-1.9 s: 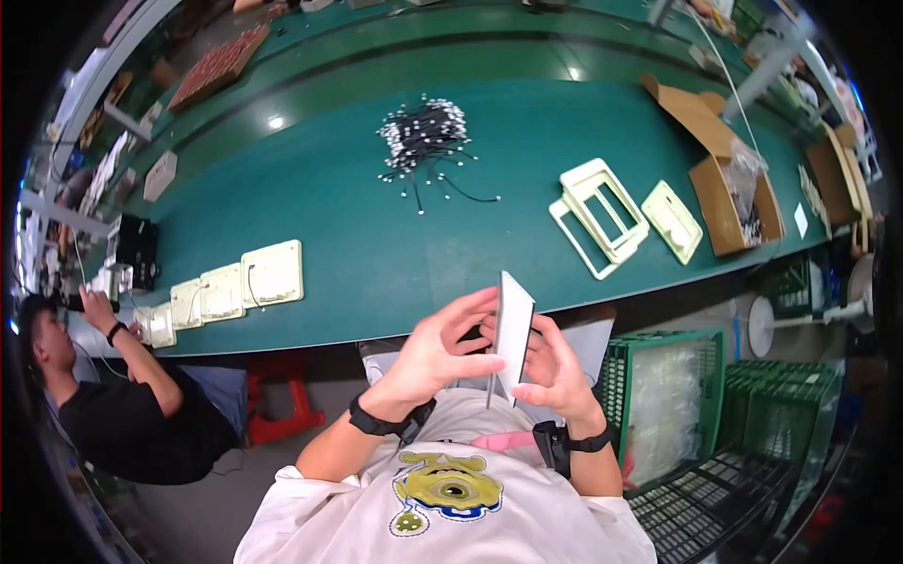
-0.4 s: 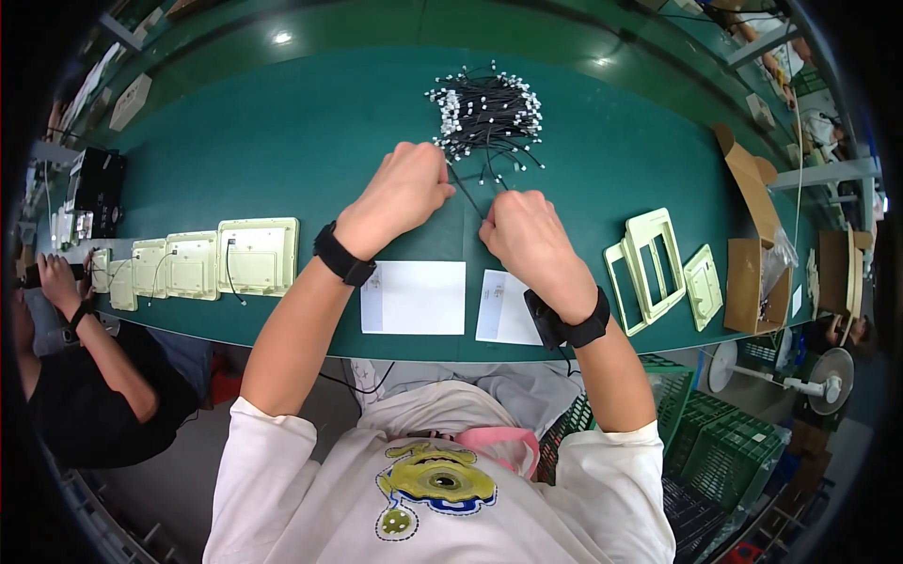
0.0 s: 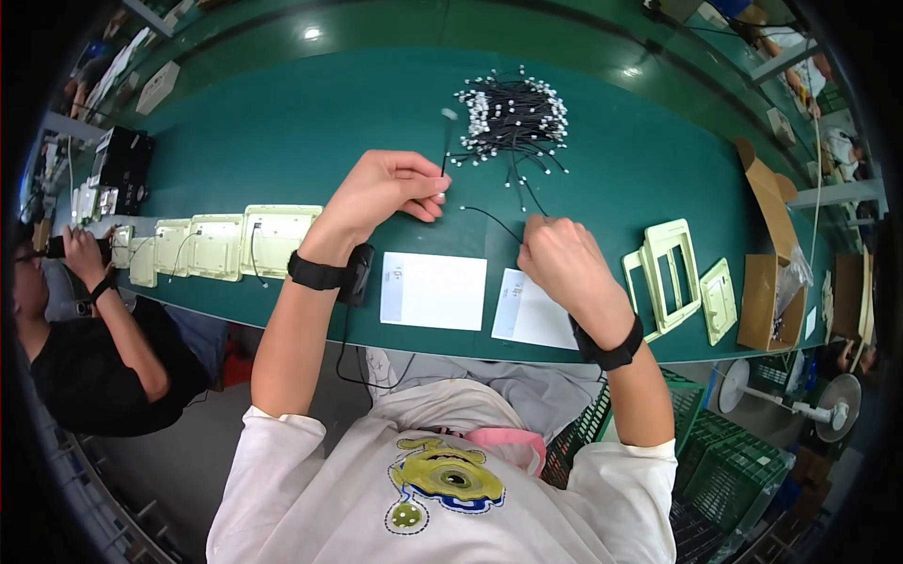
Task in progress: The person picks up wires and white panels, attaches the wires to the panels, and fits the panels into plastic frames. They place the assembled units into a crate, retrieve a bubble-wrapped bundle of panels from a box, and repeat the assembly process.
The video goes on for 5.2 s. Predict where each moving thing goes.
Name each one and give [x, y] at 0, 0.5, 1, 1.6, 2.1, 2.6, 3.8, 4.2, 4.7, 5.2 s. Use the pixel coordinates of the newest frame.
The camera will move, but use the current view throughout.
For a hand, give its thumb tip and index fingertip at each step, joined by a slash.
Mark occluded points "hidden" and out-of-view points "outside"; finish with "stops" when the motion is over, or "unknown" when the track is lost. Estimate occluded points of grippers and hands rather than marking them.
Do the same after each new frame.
black wire with white connectors: [446, 152] [413, 209] [400, 253] [388, 259] [376, 238] [397, 225] [419, 235] [426, 235] [438, 237] [413, 235]
black wire with white connectors: [495, 220] [515, 213] [548, 251] [546, 288] [545, 303] [538, 310] [534, 316] [532, 313] [523, 332] [510, 332]
left hand: [444, 180]/[445, 185] [444, 236]/[446, 232] [431, 275]/[432, 270] [389, 294]/[389, 286] [387, 291]/[388, 283] [394, 264]/[388, 264] [388, 265]/[389, 261] [383, 267]/[392, 264] [391, 266]/[397, 264] [385, 269]/[385, 263]
right hand: [530, 248]/[540, 245] [530, 252]/[527, 249] [518, 286]/[511, 284] [537, 288]/[534, 282] [538, 292]/[534, 284] [538, 294]/[530, 288] [535, 293]/[529, 285] [537, 291]/[528, 284] [541, 302]/[531, 292] [528, 306]/[521, 293]

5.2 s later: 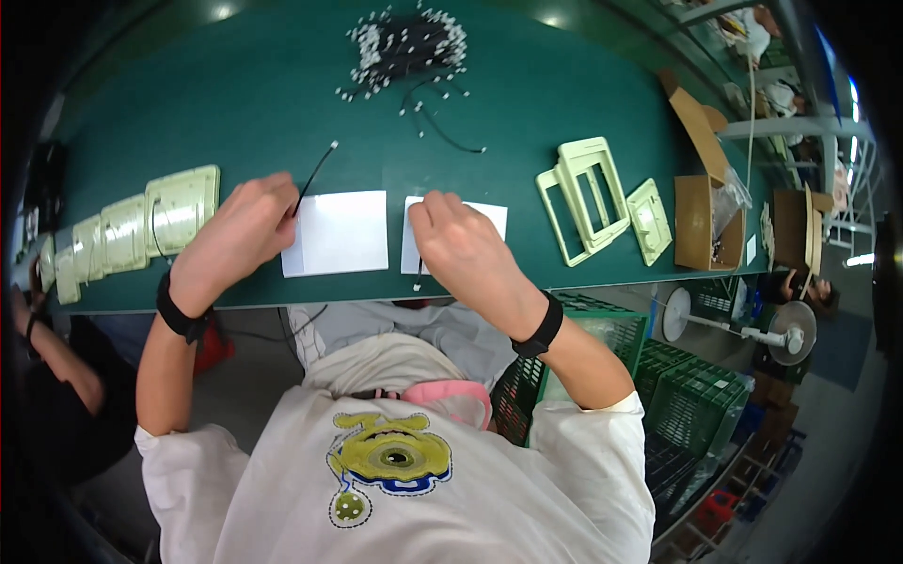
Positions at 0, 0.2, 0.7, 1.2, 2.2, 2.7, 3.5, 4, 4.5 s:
white rectangular panel: [336, 233] [336, 233] [330, 222] [318, 203] [295, 253] [308, 249] [302, 243] stops
white rectangular panel: [454, 237] [458, 229] [459, 230] [459, 230] [459, 230] [459, 230] [463, 235] [415, 183] [472, 247]
black wire with white connectors: [310, 179] [322, 164] [311, 150] [286, 137] [284, 188] [282, 184] [282, 193] stops
black wire with white connectors: [420, 264] [435, 239] [432, 240] [432, 240] [432, 240] [432, 240] [419, 270] [430, 269] [443, 268]
pale green plastic frame: [594, 192] [594, 192] [596, 188] [664, 165] [313, 253] stops
pale green plastic frame: [588, 204] [588, 204] [588, 204] [588, 204] [588, 204] [591, 195] [566, 229] [484, 265] [481, 252]
left hand: [285, 219]/[285, 213] [292, 209]/[291, 201] [288, 196]/[282, 188] [274, 192]/[270, 183] [263, 237]/[261, 228] [269, 233]/[264, 229] [414, 253]/[451, 196] [364, 232]/[401, 143] [420, 281]/[464, 195]
right hand: [441, 238]/[430, 224] [453, 225]/[443, 206] [581, 202]/[609, 174] [664, 173]/[638, 143] [513, 161]/[510, 136] [567, 226]/[598, 180] [565, 277]/[587, 228] [490, 309]/[499, 257] [482, 291]/[488, 243]

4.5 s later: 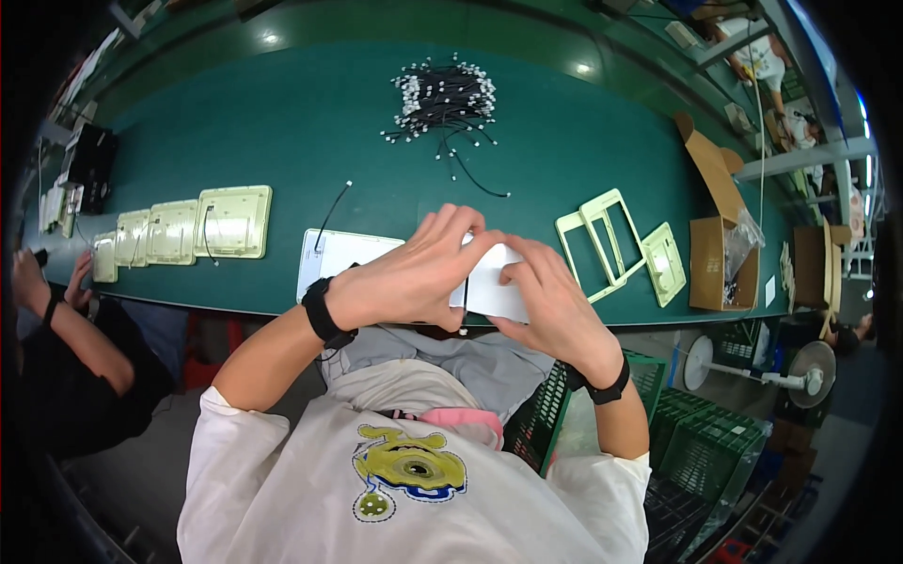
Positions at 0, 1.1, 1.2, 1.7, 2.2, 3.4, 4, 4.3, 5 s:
white rectangular panel: [348, 257] [348, 257] [348, 257] [348, 257] [347, 272] [357, 273] [353, 272] [358, 268] [363, 268]
black wire with white connectors: [466, 296] [457, 278] stops
pale green plastic frame: [501, 286] [489, 275] [489, 276] [481, 274] [487, 267] stops
left hand: [444, 309]/[488, 233] [440, 292]/[465, 225] [441, 288]/[467, 225] [436, 288]/[459, 234] [324, 314]/[313, 283] [328, 318]/[330, 287] [334, 307]/[319, 229] [335, 304]/[327, 220] [337, 309]/[340, 259]
right hand: [501, 322]/[508, 278] [492, 313]/[482, 268] [494, 310]/[481, 264] [496, 306]/[480, 260] [400, 320]/[371, 265] [388, 306]/[358, 262] [390, 297]/[358, 244] [395, 296]/[361, 244] [393, 296]/[357, 252]

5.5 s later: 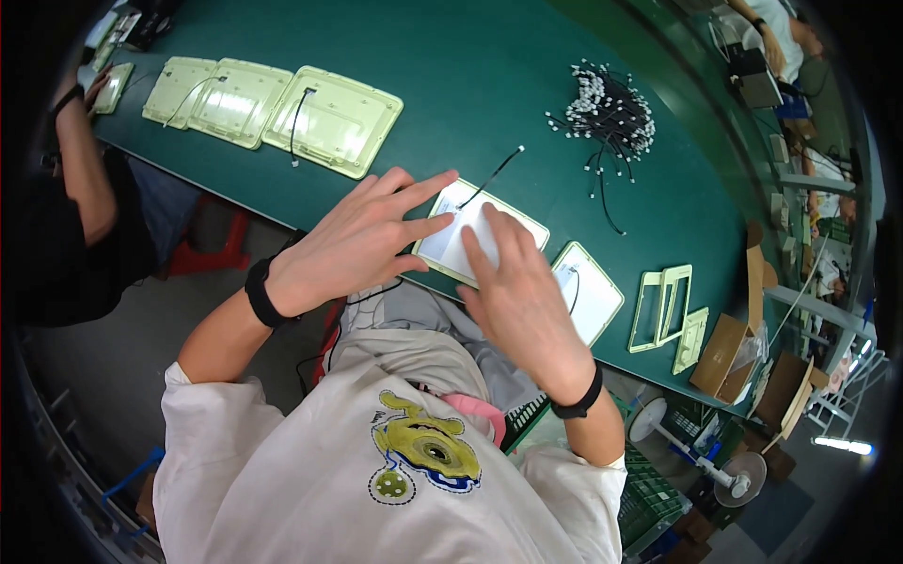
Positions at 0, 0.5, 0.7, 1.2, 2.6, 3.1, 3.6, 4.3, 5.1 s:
white rectangular panel: [476, 237] [476, 240] [477, 240] [460, 246] [460, 246] [460, 246] [460, 246] hidden hidden
pale green plastic frame: [478, 238] [477, 240] [477, 241] [468, 256] [468, 256] [468, 256] [468, 256] hidden hidden
pale green back cover: [690, 340] [690, 340] [690, 340] hidden [716, 323] [531, 232] [504, 236] [469, 239] [467, 241]
left hand: [412, 265]/[448, 221] [403, 265]/[438, 221] [409, 266]/[444, 219] [419, 264]/[445, 227] [483, 136]/[477, 129] [480, 180]/[492, 176] [472, 192]/[492, 181] [426, 256]/[459, 187] [412, 263]/[454, 198]
right hand: [466, 300]/[472, 235] [451, 330]/[486, 267] [462, 328]/[488, 272] [684, 272]/[689, 265] [686, 347]/[725, 324] [526, 294]/[560, 198] [509, 297]/[527, 199] [487, 288]/[487, 219] [484, 291]/[480, 221]

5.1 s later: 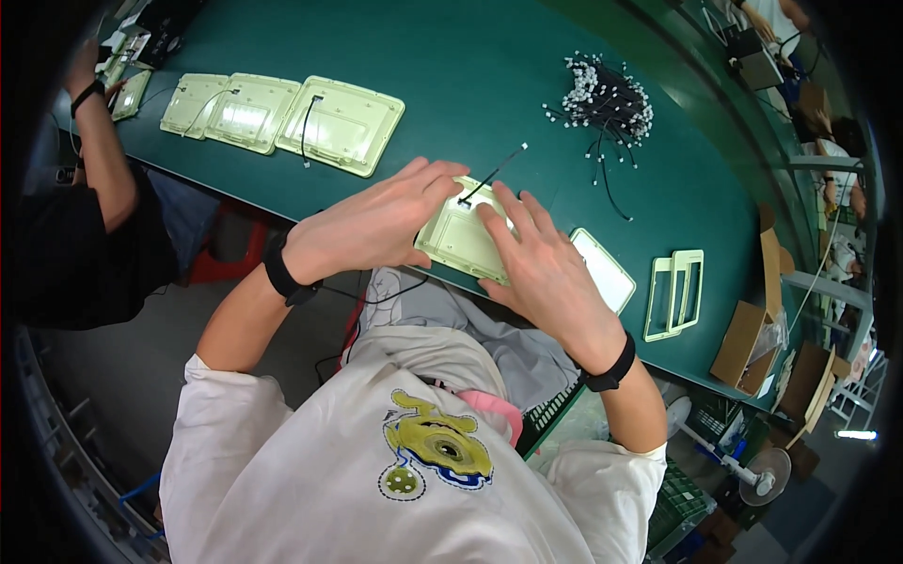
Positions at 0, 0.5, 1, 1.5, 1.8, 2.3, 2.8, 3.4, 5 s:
black wire with white connectors: [492, 173] [489, 182] [448, 118] [373, 93] hidden hidden hidden hidden hidden
pale green back cover: [473, 231] [469, 229] [435, 164] [346, 137] [400, 165] stops
black plastic crate: hidden hidden hidden [529, 546] [529, 546] [529, 546] [529, 546] [529, 546] [643, 468]
left hand: [422, 256]/[458, 192] [419, 256]/[455, 189] [392, 232]/[394, 201] [360, 231]/[362, 220] [453, 277]/[454, 268] [485, 400]/[485, 392] [516, 484]/[520, 490] [507, 563]/[513, 562] [646, 439]/[658, 453]
right hand: [493, 283]/[485, 212] [497, 282]/[485, 209] [475, 222]/[458, 147] [368, 181]/[371, 132] [550, 241]/[578, 192] outside [531, 553]/[526, 548] outside [599, 543]/[615, 532]

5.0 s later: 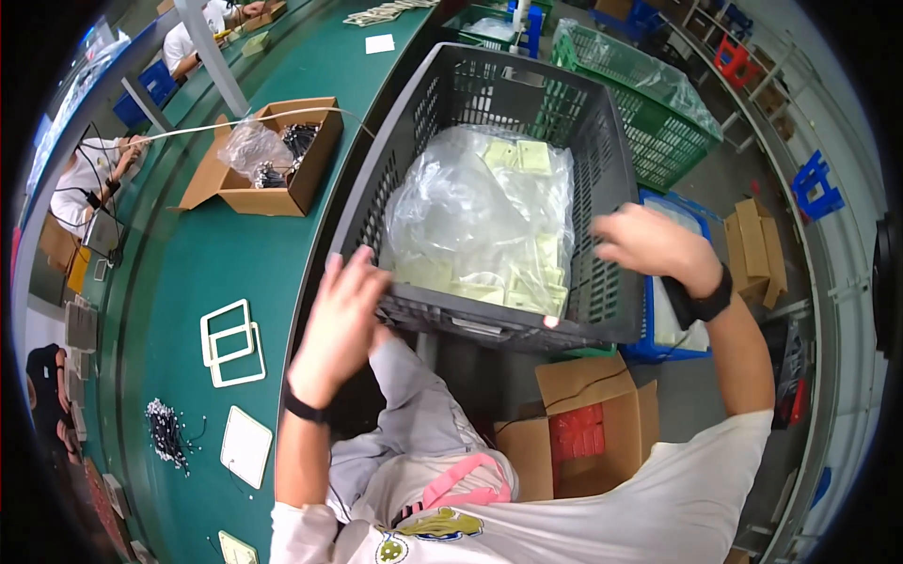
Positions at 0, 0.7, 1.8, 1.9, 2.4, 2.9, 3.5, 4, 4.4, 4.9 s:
clear plastic bag: [473, 214] [491, 228] [418, 234] stops
stack of pale green back covers: hidden hidden hidden hidden [555, 267] [551, 260] [571, 160] [249, 250] [259, 229] [174, 335]
pale green back cover: hidden hidden hidden hidden hidden hidden hidden hidden [262, 213] [202, 403]
left hand: [370, 308]/[385, 277] [443, 270]/[447, 258] [466, 440]/[474, 404] [455, 468]/[462, 440] [419, 471]/[424, 455] [426, 459]/[430, 445] [412, 481]/[418, 468] [293, 505]/[286, 496] [259, 495]/[241, 481] [213, 481]/[199, 462]
right hand: [594, 258]/[578, 229] [573, 293]/[556, 299] [546, 307]/[545, 302] [562, 284]/[554, 279] [523, 271]/[526, 272] [544, 265]/[545, 262] [598, 152]/[585, 141] [250, 229]/[253, 212] [256, 204]/[261, 193] [196, 392]/[190, 368]

